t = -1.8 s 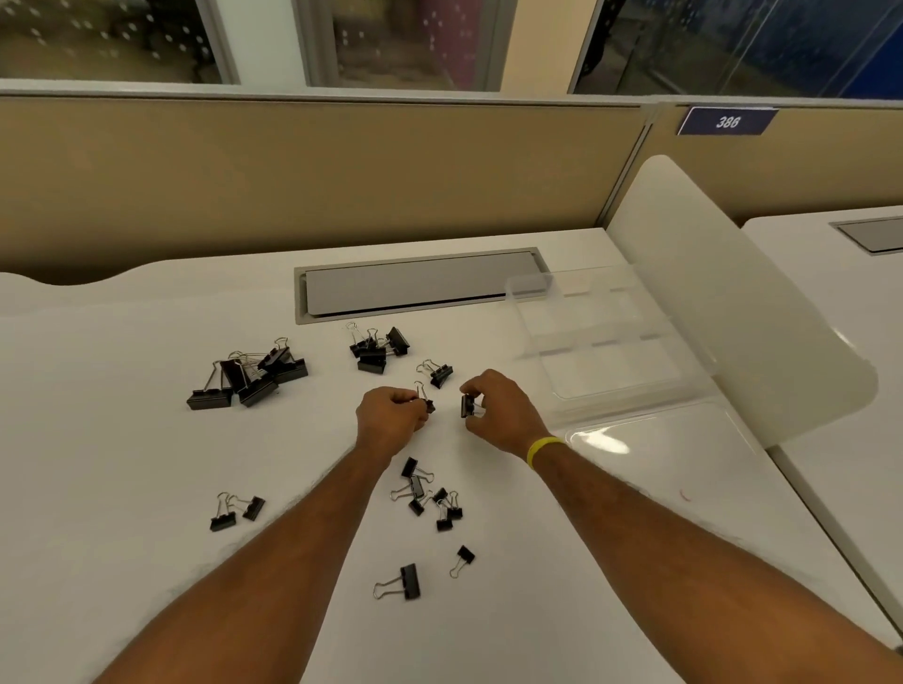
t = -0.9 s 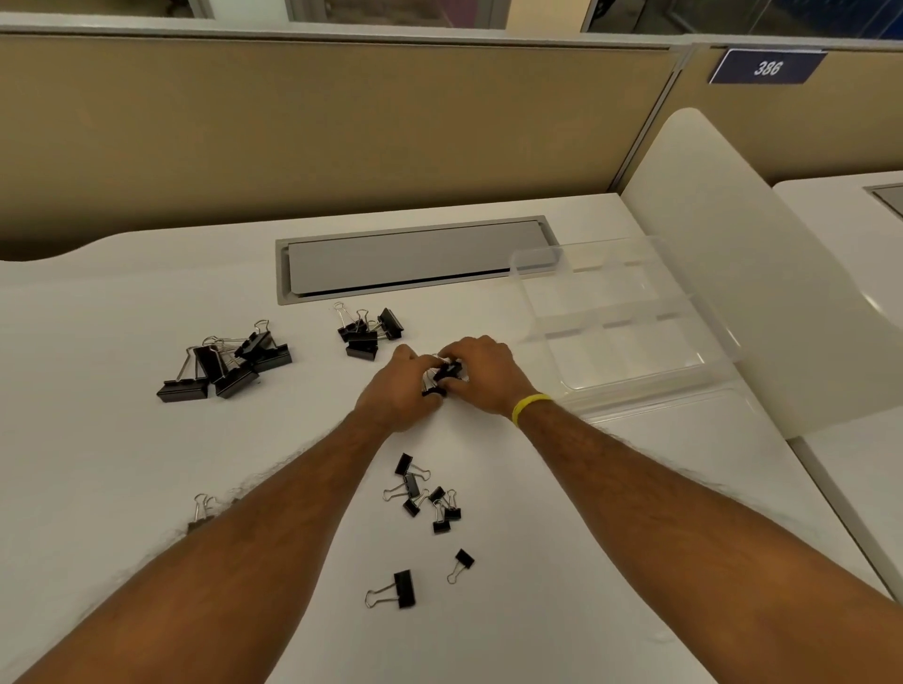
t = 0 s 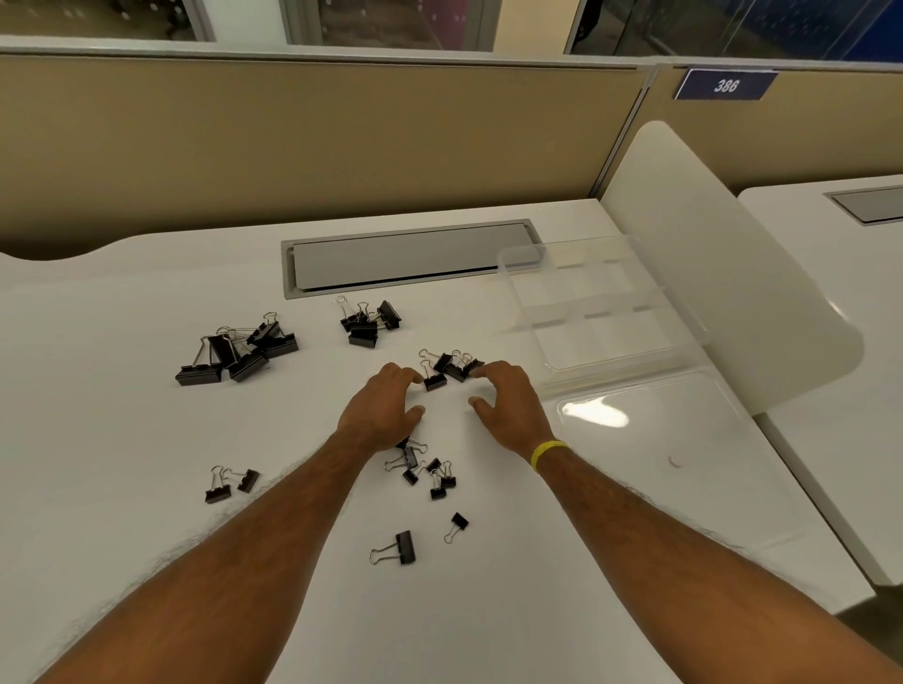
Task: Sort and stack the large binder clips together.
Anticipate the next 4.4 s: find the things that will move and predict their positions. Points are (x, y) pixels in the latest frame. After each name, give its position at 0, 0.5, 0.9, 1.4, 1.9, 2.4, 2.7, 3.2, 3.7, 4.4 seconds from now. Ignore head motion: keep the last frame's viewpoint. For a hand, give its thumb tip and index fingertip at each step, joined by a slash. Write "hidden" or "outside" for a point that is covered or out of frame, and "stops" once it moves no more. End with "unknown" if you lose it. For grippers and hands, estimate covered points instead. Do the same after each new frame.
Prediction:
small black binder clip: (404, 443) (395, 441) (388, 442) (348, 473) (316, 492) (214, 531) (206, 521) (216, 516) stops
small black binder clip: (409, 458) (409, 458) (409, 458) (409, 458) (407, 454) (265, 514) (243, 514) (243, 502) stops
left hand: (420, 406)/(418, 377) (399, 448)/(407, 436) (392, 454)/(389, 432) (328, 482)/(339, 468) (293, 506)/(299, 489) (193, 541)/(199, 530) (186, 525)/(190, 515) (194, 535)/(190, 518) (250, 576)/(247, 540) (339, 594)/(349, 559)
right hand: (474, 401)/(474, 375) (451, 460)/(440, 436) (438, 461)/(429, 439) (424, 459)/(401, 442) (408, 468)/(389, 456) (268, 520)/(269, 511) (239, 511)/(246, 502) (273, 506)/(274, 498) (286, 565)/(279, 548) (411, 574)/(391, 555)

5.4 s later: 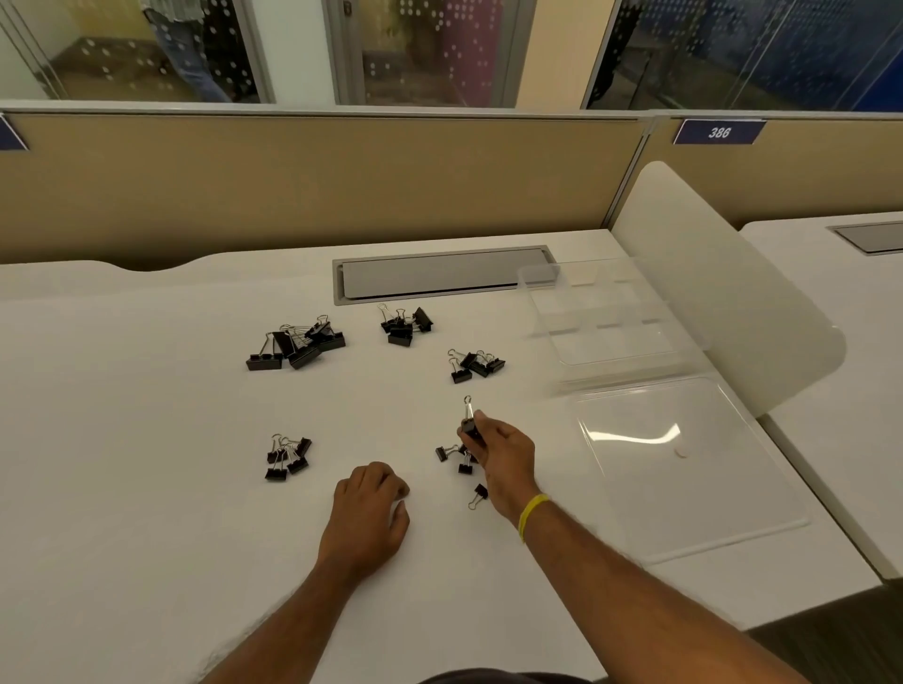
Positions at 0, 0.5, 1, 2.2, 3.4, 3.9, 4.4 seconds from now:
medium black binder clip: (473, 427) (489, 380) (477, 375) (479, 387) stops
bunch of tiny black binder clips: (460, 460) (460, 460) (460, 460) (477, 458) (453, 485) (448, 485) (443, 494)
left hand: (398, 507)/(402, 498) (399, 469)/(405, 457) (401, 462)/(408, 451) (435, 472)/(435, 466) (447, 524)/(423, 460) (449, 517)/(437, 464) (440, 519)/(435, 479)
right hand: (475, 417)/(468, 423) (475, 381)/(481, 373) (468, 382)/(479, 367) (487, 470)/(485, 451) (463, 508)/(475, 439) (453, 524)/(444, 463) (453, 523)/(450, 469)

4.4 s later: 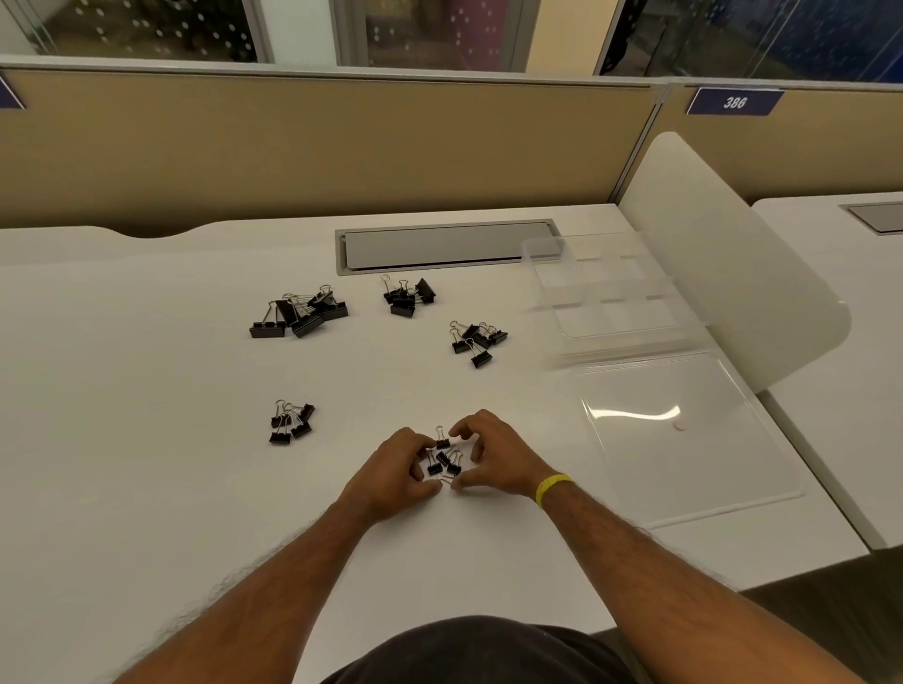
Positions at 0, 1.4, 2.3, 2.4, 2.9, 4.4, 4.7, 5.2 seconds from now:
bunch of large black binder clips: (312, 312) (312, 312) (312, 312) (312, 312) (312, 312) (298, 317) (224, 338) (262, 331)
left hand: (440, 483)/(435, 446) (414, 453)/(397, 406) (275, 440)/(232, 397) (271, 435)/(229, 395) (256, 357)/(233, 336) (194, 296)/(228, 312) (180, 293)/(229, 314) (233, 294)/(271, 314)
right hand: (452, 488)/(450, 436) (425, 436)/(426, 407) (318, 437)/(349, 368) (314, 433)/(346, 365) (308, 336)/(333, 299) (276, 326)/(308, 300) (288, 324)/(310, 299) (244, 327)/(266, 312)

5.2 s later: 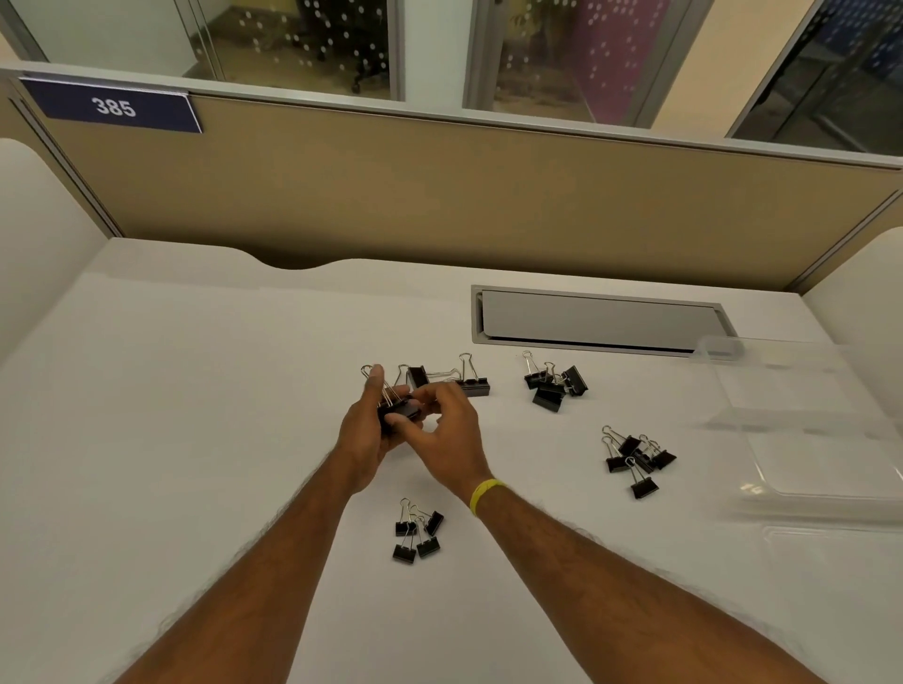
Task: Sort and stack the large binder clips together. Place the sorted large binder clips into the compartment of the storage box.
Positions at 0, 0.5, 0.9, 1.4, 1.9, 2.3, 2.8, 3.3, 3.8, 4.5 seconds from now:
bunch of large black binder clips: (398, 410) (378, 417) (370, 416) (387, 416) (371, 412) (367, 416) (411, 437) (477, 469) (656, 521) (785, 473)
left hand: (382, 373)/(414, 396) (374, 387)/(389, 397) (356, 371)/(383, 392) (382, 380)/(405, 394) (374, 392)/(377, 399) (368, 391)/(376, 401) (406, 413)/(424, 419) (468, 451)/(497, 458) (656, 499)/(685, 513) (785, 431)/(756, 434)
right hand: (389, 416)/(413, 398) (451, 385)/(470, 370) (452, 375)/(471, 361) (379, 411)/(395, 392) (408, 383)/(435, 367) (414, 380)/(427, 372) (430, 433)/(419, 402) (466, 474)/(473, 450) (652, 526)/(659, 493) (809, 449)/(801, 441)

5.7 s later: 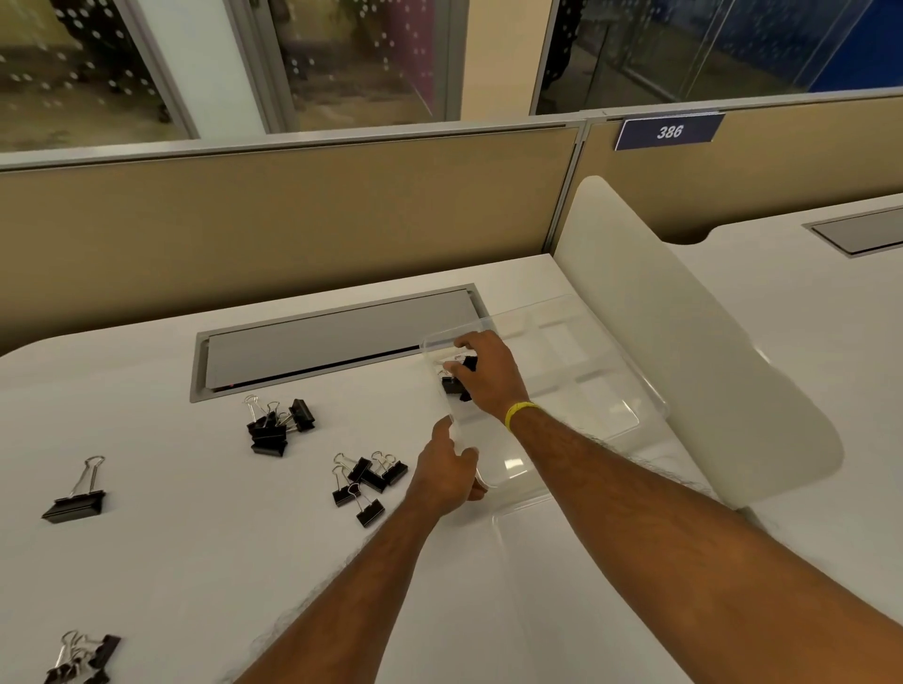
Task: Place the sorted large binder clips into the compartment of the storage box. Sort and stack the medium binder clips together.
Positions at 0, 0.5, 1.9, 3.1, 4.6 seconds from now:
large black binder clip: (75, 503) (75, 503) (75, 503) (66, 499) (367, 508)
left hand: (469, 445)/(448, 415) (460, 447)/(437, 420) outside/(19, 633) outside (225, 618)/(223, 522)
right hand: (449, 361)/(460, 344) (496, 344)/(484, 347) outside/(187, 573) (29, 549)/(44, 505) (363, 527)/(361, 506)

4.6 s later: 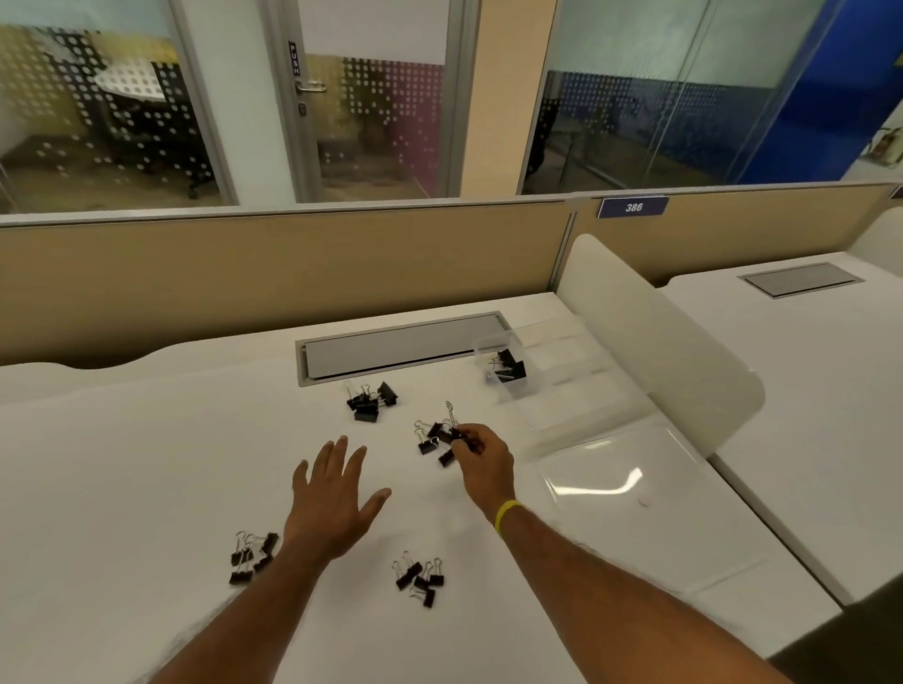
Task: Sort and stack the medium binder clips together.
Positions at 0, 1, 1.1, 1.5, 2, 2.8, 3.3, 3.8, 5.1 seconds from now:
large black binder clip: (460, 434) (508, 365) stops
bunch of medium black binder clips: (367, 408) (367, 408) (367, 408) (367, 408) (367, 408) (367, 408) (366, 407) (362, 410) (352, 433)
left hand: (387, 484)/(363, 442) (453, 433)/(419, 409) (451, 436)/(418, 410) (438, 453)/(408, 421) (422, 481)/(382, 445) (350, 454)/(322, 425) (345, 438)/(328, 415) (343, 431)/(327, 416) (334, 430)/(336, 413)
right hand: (461, 443)/(459, 430) (501, 371)/(506, 357) (504, 374)/(511, 358) (505, 402)/(518, 376) (456, 462)/(472, 410) (375, 448)/(397, 397) (353, 411)/(366, 395) (361, 414)/(365, 405) (355, 431)/(354, 429)

